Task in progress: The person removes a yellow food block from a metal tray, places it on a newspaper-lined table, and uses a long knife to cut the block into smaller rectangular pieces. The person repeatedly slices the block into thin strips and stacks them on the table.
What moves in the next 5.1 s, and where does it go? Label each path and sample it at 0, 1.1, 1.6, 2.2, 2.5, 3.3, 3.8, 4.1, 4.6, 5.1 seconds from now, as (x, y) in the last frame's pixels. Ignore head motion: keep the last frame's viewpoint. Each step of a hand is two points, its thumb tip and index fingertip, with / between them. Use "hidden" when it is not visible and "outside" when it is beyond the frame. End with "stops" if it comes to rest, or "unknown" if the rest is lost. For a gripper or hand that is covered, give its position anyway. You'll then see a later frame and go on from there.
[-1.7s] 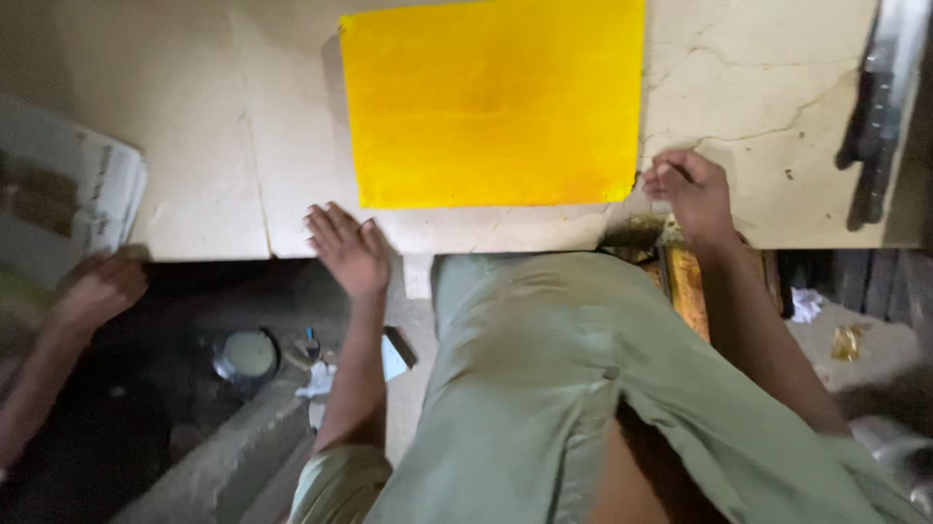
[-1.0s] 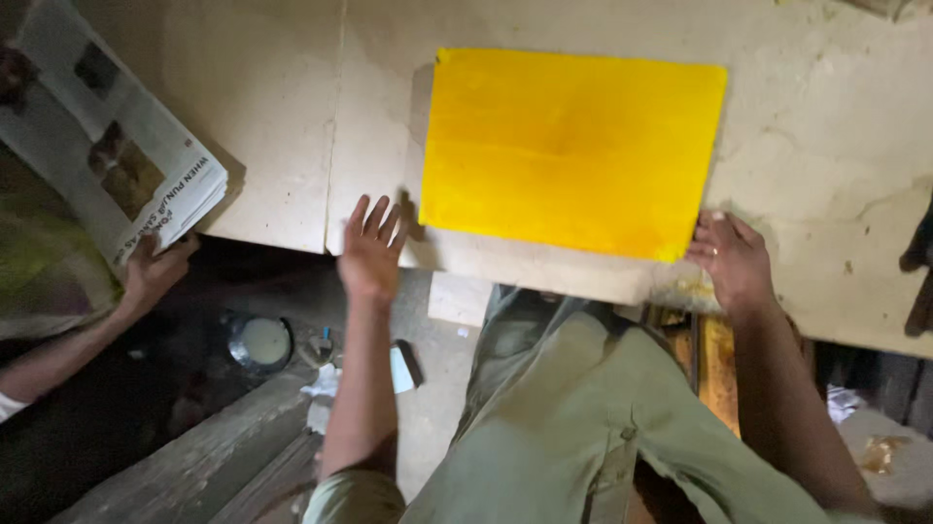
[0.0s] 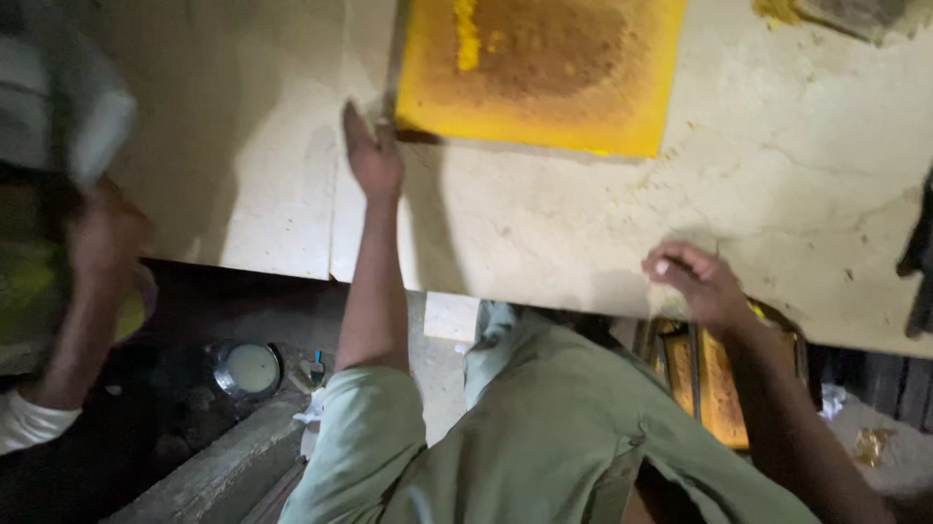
large yellow cake slab: (536, 61) (553, 108) (563, 181) (558, 142) (585, 145) (610, 146) stops
long black-handled knife: (920, 233) (920, 233) (920, 233) (894, 167) (922, 139) (596, 83) (591, 88) (601, 90) (607, 78) (592, 223)
left hand: (393, 123)/(370, 105) (478, 100)/(466, 55) (504, 107)/(484, 60) (508, 199)/(486, 153) (526, 217)/(506, 156) (492, 236)/(466, 155) (526, 241)/(518, 155) (563, 242)/(577, 156) (561, 240)/(573, 158) (567, 236)/(581, 153)
right hand: (659, 266)/(651, 265) (630, 99)/(663, 52) (614, 105)/(648, 62) (895, 258)/outside (881, 226)/(930, 200) (587, 166)/(607, 145) (585, 171)/(607, 151) (589, 162)/(615, 143) (584, 154)/(615, 131) (589, 307)/(615, 271)

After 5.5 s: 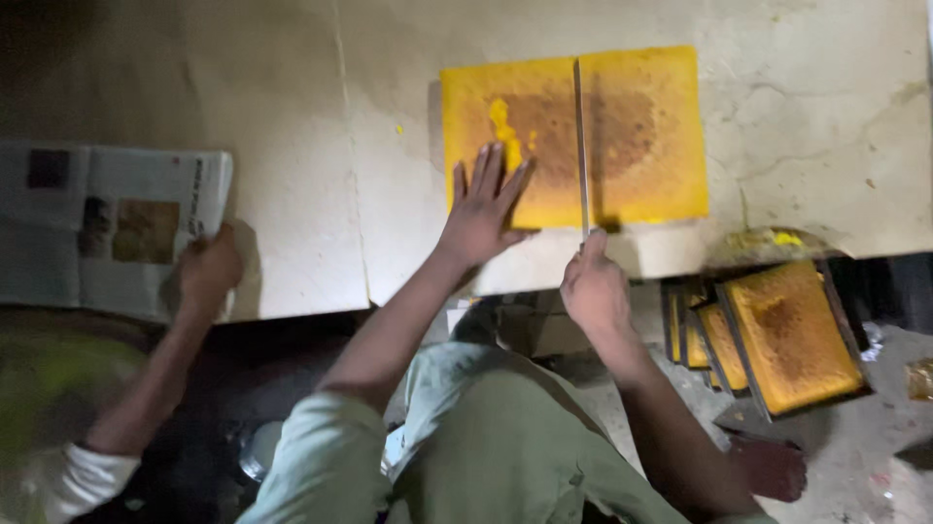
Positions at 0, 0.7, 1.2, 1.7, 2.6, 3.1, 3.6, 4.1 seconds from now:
large yellow cake slab: (574, 140) (574, 140) (574, 140) (574, 140) (574, 140) (574, 140) (574, 140) (685, 100)
long black-handled knife: (583, 167) (504, 44) (513, 153) (528, 223) (647, 42) (670, 126) (663, 253) (767, 256)
left hand: (529, 235)/(519, 158) (498, 246)/(478, 180) (496, 229)/(474, 164) (491, 228)/(467, 166) (564, 241)/(574, 169) (600, 211)/(608, 147) (592, 216)/(596, 157) (590, 143)/(566, 98)
right hand: (571, 260)/(590, 238) (515, 162)/(537, 126) (516, 206)/(536, 169) (540, 301)/(553, 279) (616, 164)/(634, 139) (627, 186)/(644, 154) (640, 297)/(651, 280) (681, 324)/(696, 328)

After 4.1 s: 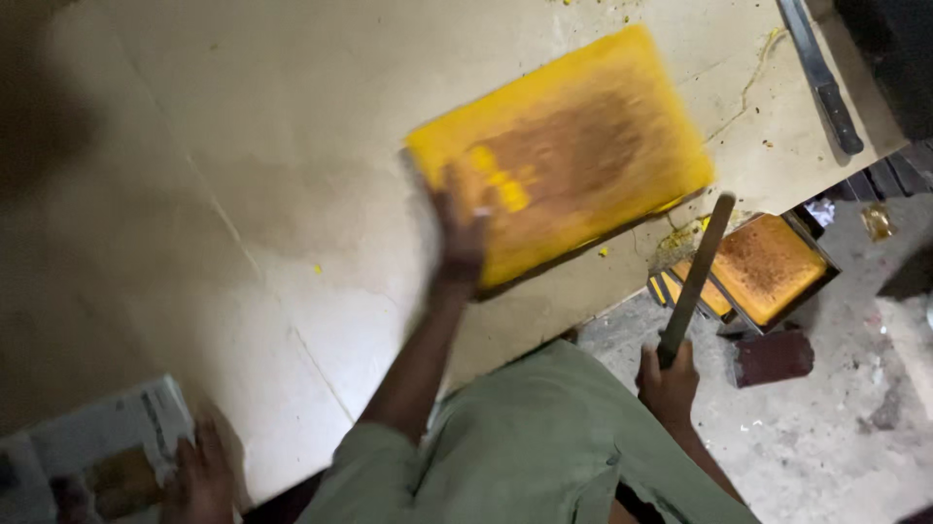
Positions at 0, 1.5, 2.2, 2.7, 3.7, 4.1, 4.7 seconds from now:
large yellow cake slab: (561, 157) (686, 97) stops
long black-handled knife: (697, 277) (612, 275) (535, 232) (556, 255) (561, 249) (422, 167) (430, 176)
narrow rectangular yellow cake piece: hidden (430, 273) (483, 310) (491, 308) (429, 257) stops
left hand: (491, 214)/(451, 177) (488, 291)/(466, 218) (551, 281)/(526, 244) (558, 279)/(532, 241) (436, 201)/(395, 165) (429, 199)/(405, 163) (428, 199)/(404, 163)
right hand: (647, 347)/(662, 344) (637, 348)/(645, 334) (586, 316)/(585, 291) (600, 345)/(599, 325) (593, 328)/(600, 303) (461, 247)/(463, 218) (470, 261)/(468, 236)

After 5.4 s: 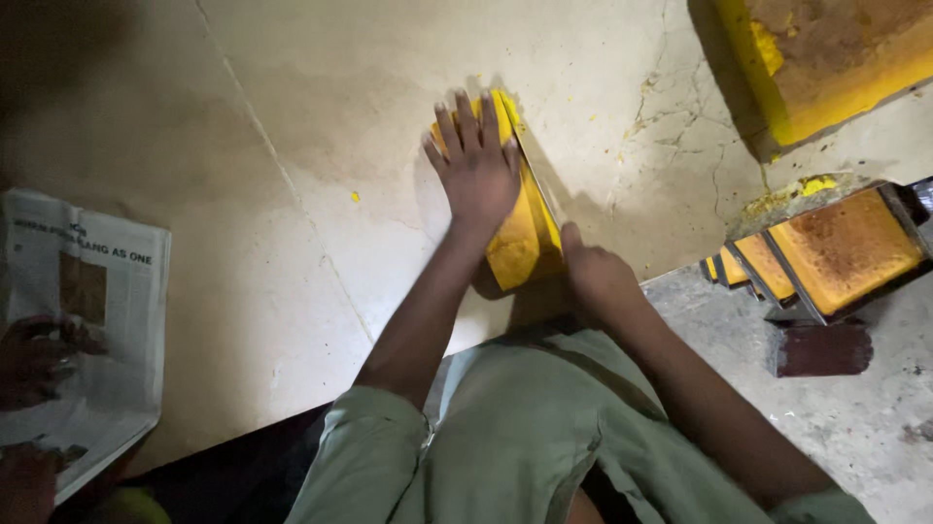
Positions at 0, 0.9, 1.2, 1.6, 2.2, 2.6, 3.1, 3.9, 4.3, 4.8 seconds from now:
long black-handled knife: (539, 182) (554, 195) (606, 176) (569, 215) (588, 308) (669, 128) (624, 214) (610, 195) (647, 267) (610, 201)
narrow rectangular yellow cake piece: (503, 192) (511, 157) (508, 162) (378, 9) (394, 88) (555, 244) (563, 276) (550, 273) stops
thin yellow cake trimming: (534, 172) (534, 172) (534, 172) (525, 103) hidden hidden hidden hidden hidden hidden
left hand: (516, 147)/(489, 99) (524, 175)/(502, 129) (531, 245)/(555, 210) (411, 110)/(378, 45) (445, 134)/(392, 46) (556, 260)/(548, 185) (611, 225)/(586, 181) (613, 226)/(592, 186) (613, 223)/(588, 184) (606, 219)/(581, 178)
right hand: (563, 252)/(567, 229) (573, 290)/(586, 264) (625, 280)/(638, 250) (652, 203)/(641, 186) (673, 316)/(672, 301) (713, 213)/(718, 191) (660, 302)/(665, 279) (650, 296)/(658, 256) (671, 349)/(673, 309) (646, 310)/(656, 258)

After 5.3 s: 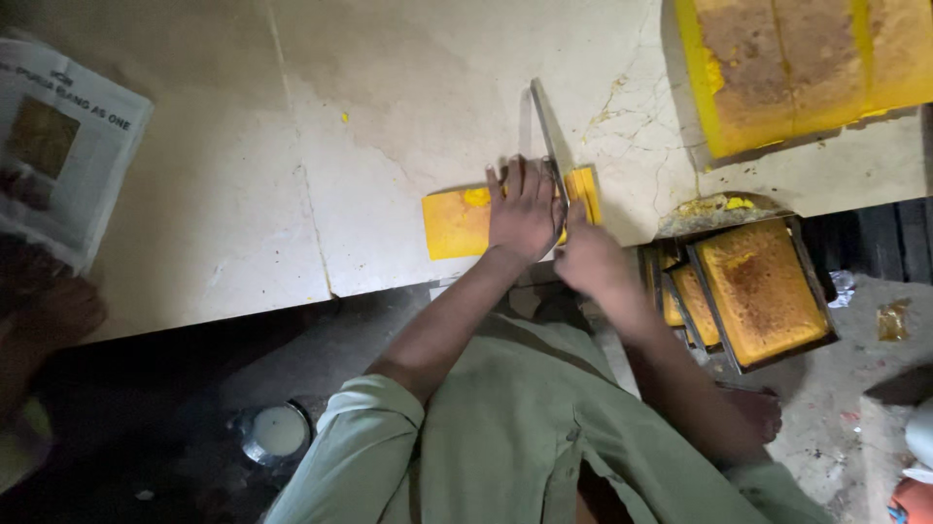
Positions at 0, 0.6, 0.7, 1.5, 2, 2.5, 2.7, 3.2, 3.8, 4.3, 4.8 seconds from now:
long black-handled knife: (554, 157) (556, 160) (569, 227) (561, 197) (586, 233) (557, 158) (551, 160) (570, 93) (514, 105) (485, 109) (473, 97)
narrow rectangular yellow cake piece: (512, 214) (516, 210) (514, 211) (524, 210) (531, 199) (501, 204) (501, 213) stops
left hand: (559, 202)/(544, 162) (554, 202)/(540, 162) (554, 200)/(538, 160) (556, 203)/(540, 164) (562, 191)/(545, 148) (535, 192)/(518, 150) (495, 184)/(475, 141) (194, 215)/(151, 214) (148, 250)/(94, 271) (157, 245)/(103, 261) (160, 244)/(110, 260)
right hand: (570, 263)/(584, 227) (558, 279)/(582, 236) (559, 314)/(586, 270) (574, 294)/(587, 254) (586, 327)/(611, 283) (566, 255)/(583, 226) (570, 255)/(586, 229) (562, 191)/(578, 186) (533, 192)/(544, 182) (514, 215)/(524, 187) (505, 208)/(515, 195)

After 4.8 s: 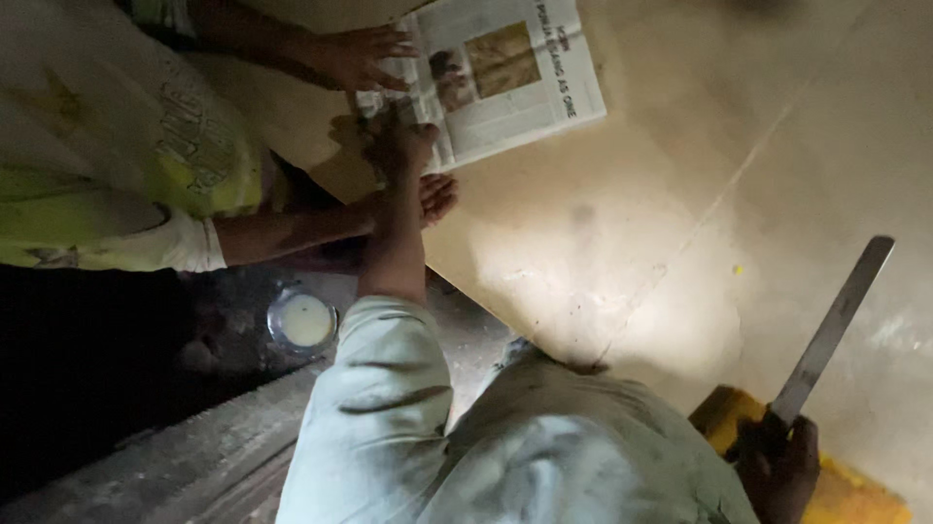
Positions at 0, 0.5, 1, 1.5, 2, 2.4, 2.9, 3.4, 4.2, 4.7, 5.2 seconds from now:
long black-handled knife: (828, 338) (842, 425) (808, 468) (800, 428) (732, 509) (790, 420) (780, 413) (765, 422) (774, 425) (787, 399) (785, 399)
narrow rectangular yellow cake piece: (787, 469) (787, 469) (778, 447) (788, 469) (780, 464) (783, 469) (786, 467) (792, 468) (802, 469) (808, 471) (811, 477)
left hand: (435, 132)/(390, 101) (578, 228)/(585, 188) (772, 443)/(784, 402) (776, 459)/(794, 420) (776, 460)/(789, 420) (773, 457)/(797, 419) (767, 452)/(787, 414) (765, 446)/(787, 407) (765, 442)/(787, 404) (769, 441)/(795, 401) (768, 438)/(796, 401)
right hand: (747, 428)/(767, 429) (760, 498)/(778, 501) outside (717, 493)/(748, 489) outside (729, 505)/(755, 493) (707, 488)/(745, 473) (702, 498)/(729, 483) (710, 509)/(737, 495) (722, 481)/(748, 467) (704, 471)/(744, 463)

